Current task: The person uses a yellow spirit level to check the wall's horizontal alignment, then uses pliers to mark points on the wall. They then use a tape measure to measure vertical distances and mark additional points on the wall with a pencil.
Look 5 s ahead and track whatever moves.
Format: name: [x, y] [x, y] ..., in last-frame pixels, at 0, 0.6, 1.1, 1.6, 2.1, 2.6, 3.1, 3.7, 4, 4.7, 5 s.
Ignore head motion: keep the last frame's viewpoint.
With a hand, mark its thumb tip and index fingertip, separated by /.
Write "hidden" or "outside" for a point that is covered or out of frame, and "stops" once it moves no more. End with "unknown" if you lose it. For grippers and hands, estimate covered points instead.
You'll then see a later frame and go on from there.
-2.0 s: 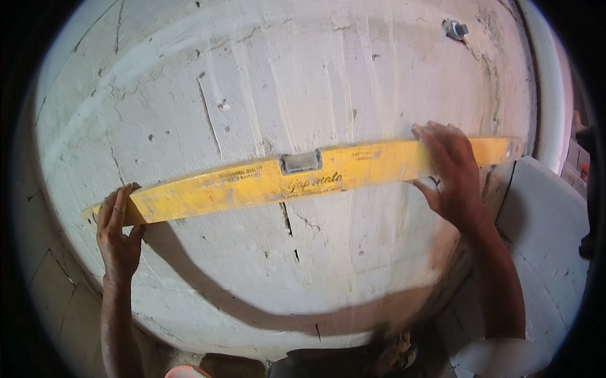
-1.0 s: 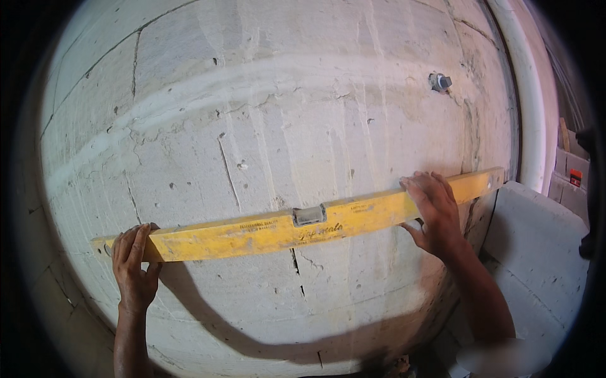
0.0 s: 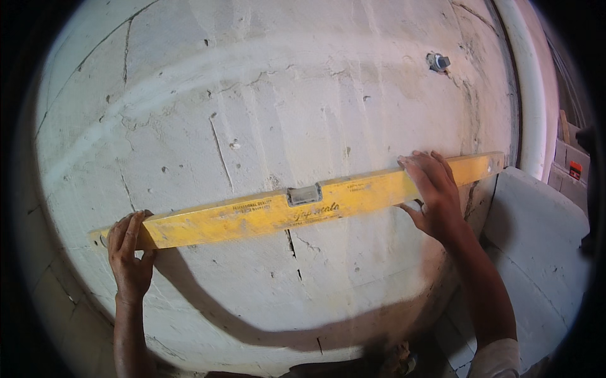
yellow spirit level: [306, 207] [280, 207] [277, 206] [287, 204] [304, 205] [305, 203] [304, 205] [305, 203] [306, 201] [306, 198] [304, 190]
left hand: [150, 248]/[141, 214] [136, 245]/[128, 212] [135, 243]/[127, 211] [140, 243]/[135, 211] [149, 246]/[141, 213] [151, 246]/[143, 214] [148, 246]/[141, 214] [146, 245]/[141, 211] [144, 243]/[138, 210] [138, 241]/[132, 207] [132, 236]/[128, 205]
right hand: [401, 201]/[404, 162] [389, 204]/[394, 162] [389, 202]/[394, 161] [390, 200]/[398, 162] [403, 198]/[404, 160] [401, 197]/[404, 161] [401, 198]/[405, 161] [401, 196]/[404, 160] [405, 193]/[405, 157] [409, 188]/[405, 156] [408, 181]/[409, 152]

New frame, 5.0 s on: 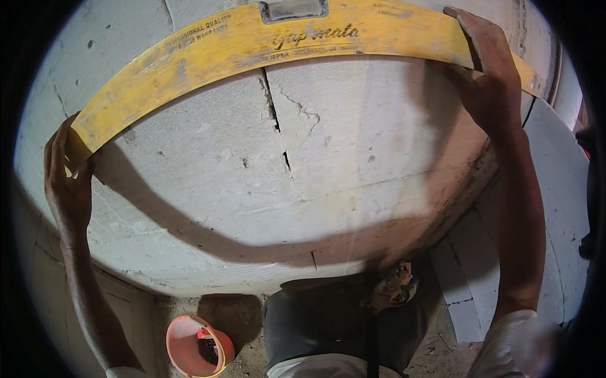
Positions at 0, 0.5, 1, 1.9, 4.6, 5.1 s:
yellow spirit level: [295, 30] [303, 36] [280, 50] [302, 41] hidden hidden
left hand: [83, 158]/[70, 122] [90, 157]/[75, 121] [90, 161]/[77, 123] [98, 162]/[80, 119] unknown
right hand: [446, 54]/[453, 13] [445, 61]/[454, 17] [433, 72]/[445, 16] [438, 71]/[447, 16] outside outside

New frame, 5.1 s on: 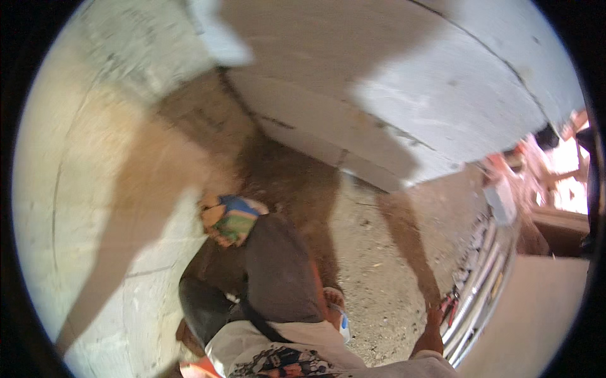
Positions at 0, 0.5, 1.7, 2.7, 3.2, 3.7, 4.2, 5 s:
red-handled pliers: [449, 306] [437, 300] hidden [82, 291] [53, 319] hidden hidden hidden
right hand: [445, 302]/[445, 295] [429, 297]/[434, 289] [352, 244]/[371, 232] [157, 272]/[108, 228] [76, 324]/[44, 299] unknown

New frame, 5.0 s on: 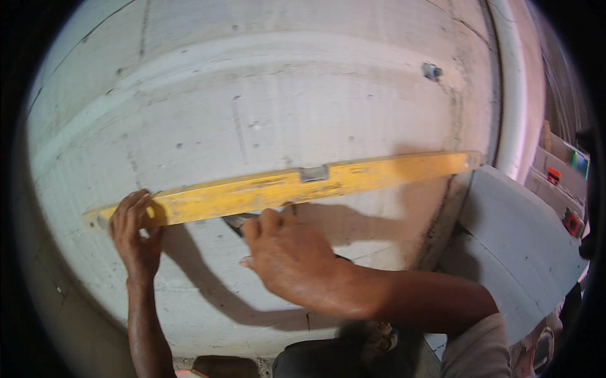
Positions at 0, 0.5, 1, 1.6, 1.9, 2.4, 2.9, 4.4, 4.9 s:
yellow spirit level: [315, 184] [281, 187] [269, 185] [302, 184] [315, 185] [320, 181] [295, 184] [313, 181] [318, 183]
red-handled pliers: [248, 230] [356, 212] [482, 195] [473, 177] [444, 191] [292, 245] [267, 225] [395, 221] [251, 239]
left hand: [156, 224]/[148, 199] [140, 224]/[136, 198] [136, 221]/[131, 193] [148, 224]/[141, 197] [150, 224]/[145, 197] [155, 224]/[148, 197] [142, 220]/[139, 196] [149, 223]/[144, 197] [154, 225]/[148, 198]
right hand: [249, 260]/[265, 235] [359, 236]/[372, 212] [477, 204]/[486, 199] [475, 191]/[479, 182] [445, 205]/[454, 197] [297, 270]/[314, 247] [273, 246]/[290, 218] [395, 238]/[408, 224] [248, 263]/[268, 239]

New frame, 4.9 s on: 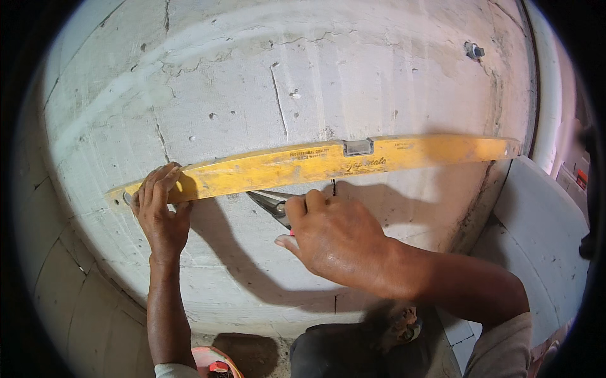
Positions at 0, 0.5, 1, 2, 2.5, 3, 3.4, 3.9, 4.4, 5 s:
yellow spirit level: [358, 159] [351, 159] [315, 159] [345, 158] [352, 156] [339, 299] [320, 322] [314, 342] [309, 336] [297, 337]
red-handled pliers: [287, 215] [245, 209] [498, 182] [465, 184] [423, 291] [422, 312] [403, 327] [410, 316] [389, 341] [412, 345]
left hand: [183, 200]/[177, 172] [181, 199]/[175, 173] [168, 196]/[164, 171] [179, 198]/[172, 171] [185, 199]/[177, 172] [211, 301]/[204, 286] [211, 326]/[208, 313] [229, 352]/[218, 341] [244, 353]/[235, 331] [240, 344]/[241, 335]
right hand: [282, 241]/[305, 215] [249, 226]/[266, 206] [493, 188]/[503, 178] [462, 202]/[474, 189] [410, 303]/[428, 287] [434, 304]/[426, 293] [398, 324]/[399, 313] [396, 322]/[403, 312] [377, 345]/[382, 335] [404, 344]/[408, 335]

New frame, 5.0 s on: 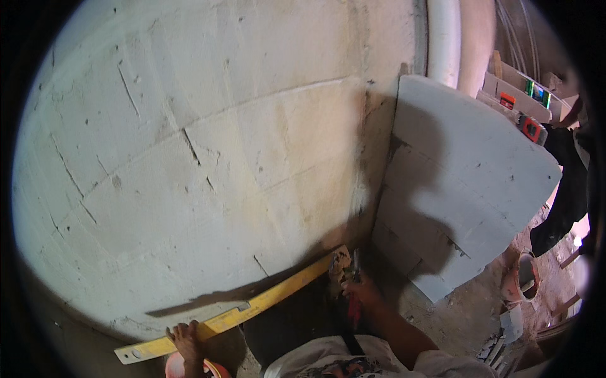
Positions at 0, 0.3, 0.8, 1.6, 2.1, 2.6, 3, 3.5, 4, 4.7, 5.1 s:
yellow spirit level: [244, 311] [212, 335] [186, 334] [208, 310] [215, 292] [230, 272] [227, 237] [418, 191] [503, 183] [429, 188] [422, 175]
red-handled pliers: [355, 285] [371, 289] [369, 286] [280, 309] [275, 287] [256, 273] [272, 263] [424, 229] [540, 178] [436, 198] [430, 180]
left hand: [198, 336]/[194, 326] [166, 357]/[158, 346] [112, 341]/[109, 330] [176, 296]/[194, 298] [203, 284]/[221, 287] [230, 281]/[190, 259] [228, 267]/[211, 240] [153, 216]/[130, 199] [139, 193]/[117, 176] [136, 202]/[113, 184] [142, 197]/[117, 181]
right hand: [345, 286]/[347, 277] [367, 282]/[367, 277] [364, 282]/[363, 277] [274, 320]/[264, 304] [258, 297]/[254, 280] [237, 300]/[225, 261] [245, 281]/[236, 245] [471, 127]/[457, 106] [543, 121]/[543, 108] [423, 185]/[438, 172] [418, 179]/[433, 167]

